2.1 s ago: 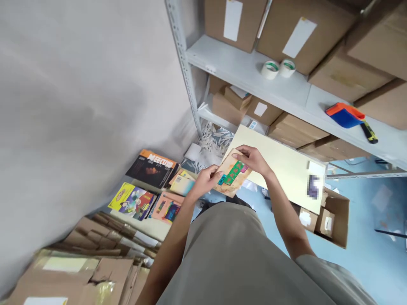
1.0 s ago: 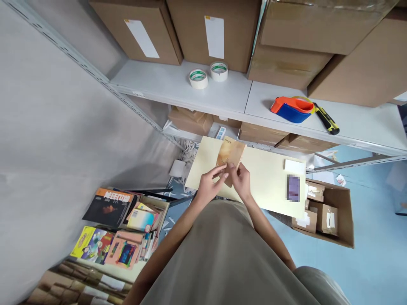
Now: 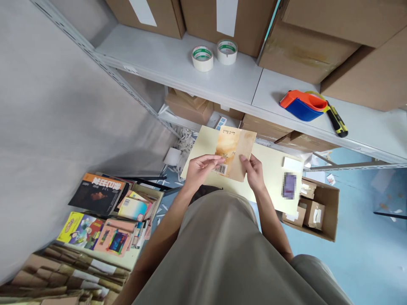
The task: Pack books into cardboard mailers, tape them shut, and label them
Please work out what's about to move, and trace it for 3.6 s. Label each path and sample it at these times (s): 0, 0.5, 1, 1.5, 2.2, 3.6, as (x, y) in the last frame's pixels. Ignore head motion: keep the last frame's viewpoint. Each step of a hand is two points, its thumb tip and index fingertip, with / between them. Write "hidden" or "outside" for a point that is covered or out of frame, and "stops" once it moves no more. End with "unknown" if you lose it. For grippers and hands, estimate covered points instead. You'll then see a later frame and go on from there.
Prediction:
small tan book with green title panel: (234, 153) (229, 156) (225, 159) (226, 161) (227, 161) (211, 156)
left hand: (219, 158)/(220, 158) (219, 159)/(221, 159) (220, 165)/(221, 163) (211, 163)/(208, 156) (209, 164)/(203, 163) (200, 159)/(201, 155)
right hand: (242, 156)/(236, 154) (240, 157)/(237, 153) (232, 160)/(229, 162) (239, 162)/(232, 159) (238, 164)/(236, 155) (217, 159)/(217, 157)

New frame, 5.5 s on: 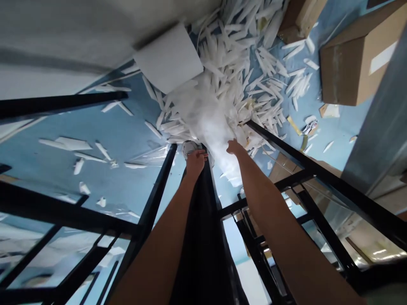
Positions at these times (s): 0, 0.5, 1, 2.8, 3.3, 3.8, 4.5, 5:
white foam wrapping sheet: (213, 136) (210, 129) (204, 124) (186, 195) hidden hidden hidden hidden
left hand: (204, 155)/(206, 152) (203, 155)/(207, 151) (202, 157)/(205, 152) (194, 203)/(189, 197) unknown

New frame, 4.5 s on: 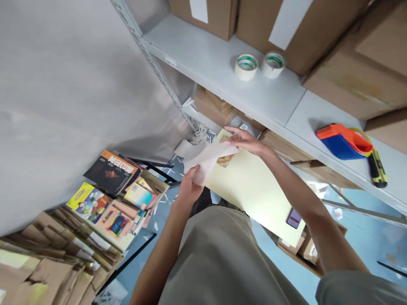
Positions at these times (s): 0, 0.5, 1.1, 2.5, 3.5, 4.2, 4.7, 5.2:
small tan book with green title panel: (226, 152) (226, 152) (226, 152) (227, 148) (262, 183) (264, 190) stops
white foam wrapping sheet: (209, 158) (276, 198) (270, 190) (245, 170) (281, 188) (281, 188) (275, 186) (270, 185)
left hand: (196, 164)/(196, 162) (228, 176)/(228, 175) (254, 198)/(251, 199) (223, 146)/(221, 141) (262, 173)/(257, 170) (261, 184)/(257, 181) stops

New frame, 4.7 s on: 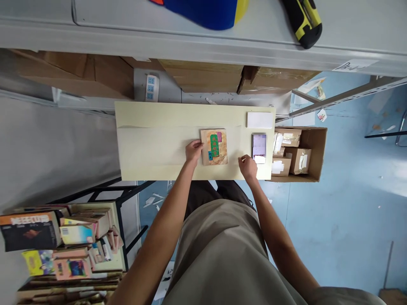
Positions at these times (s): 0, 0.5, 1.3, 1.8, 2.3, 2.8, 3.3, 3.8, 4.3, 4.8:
small tan book with green title panel: (214, 147) (212, 146) (212, 146) (212, 144) (204, 146) (184, 147) (185, 149) (189, 148) stops
white foam wrapping sheet: (188, 147) (184, 147) (184, 148) (177, 146) (167, 149) (157, 147) (160, 149) (164, 147) stops
yellow and black utility knife: (303, 19) (303, 19) (303, 19) (303, 19) (303, 19) (303, 19) (303, 19) (303, 19) outside (284, 37)
left hand: (206, 143)/(202, 141) (203, 142)/(201, 142) (210, 149)/(210, 150) (225, 159)/(221, 150) (206, 160)/(206, 153) (186, 161)/(190, 165) (192, 166)/(197, 172) (220, 127)/(220, 128) outside (173, 127)/(177, 120)
right hand: (240, 158)/(240, 160) (215, 158)/(214, 159) (220, 140)/(222, 142) (221, 139)/(222, 141) (216, 139)/(206, 141) (184, 134)/(181, 127) (189, 137)/(185, 129) (234, 116)/(229, 108) outside (275, 63)/(290, 24)

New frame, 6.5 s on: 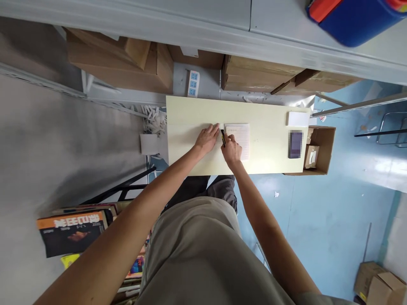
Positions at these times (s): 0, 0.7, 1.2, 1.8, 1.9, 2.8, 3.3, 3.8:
small tan book with green title panel: (237, 141) (237, 141) (237, 141) (237, 141) (237, 141) (236, 141) (243, 143) (268, 128)
white foam wrapping sheet: (216, 141) (216, 141) (216, 141) (216, 141) (216, 141) (237, 141) (244, 144) (271, 130)
yellow and black utility knife: (225, 138) (226, 173) (272, 149) outside outside outside stops
left hand: (216, 139)/(222, 128) (213, 138)/(221, 129) (242, 153)/(246, 150) outside outside (229, 154)/(225, 150) (235, 152)/(231, 147) (249, 137)/(249, 135)
right hand: (226, 144)/(224, 134) (231, 176)/(226, 175) (269, 156)/(267, 149) (396, 37)/(393, 30) (389, 31)/(383, 26) (246, 148)/(246, 145) (248, 145)/(253, 145) (287, 141)/(281, 139)

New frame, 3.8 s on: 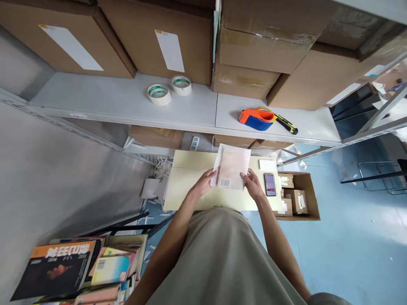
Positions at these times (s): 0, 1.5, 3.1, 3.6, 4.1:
small tan book with green title panel: (233, 167) (230, 169) (209, 172) (186, 168) (185, 166)
white foam wrapping sheet: (231, 167) (230, 169) (209, 172) (186, 168) (186, 166)
left hand: (218, 171)/(223, 172) (215, 171)/(209, 165) (202, 178)/(202, 171) unknown
right hand: (242, 173)/(243, 174) (242, 168)/(235, 172) (223, 176)/(218, 167) (194, 170)/(193, 166) (185, 166)/(191, 162)

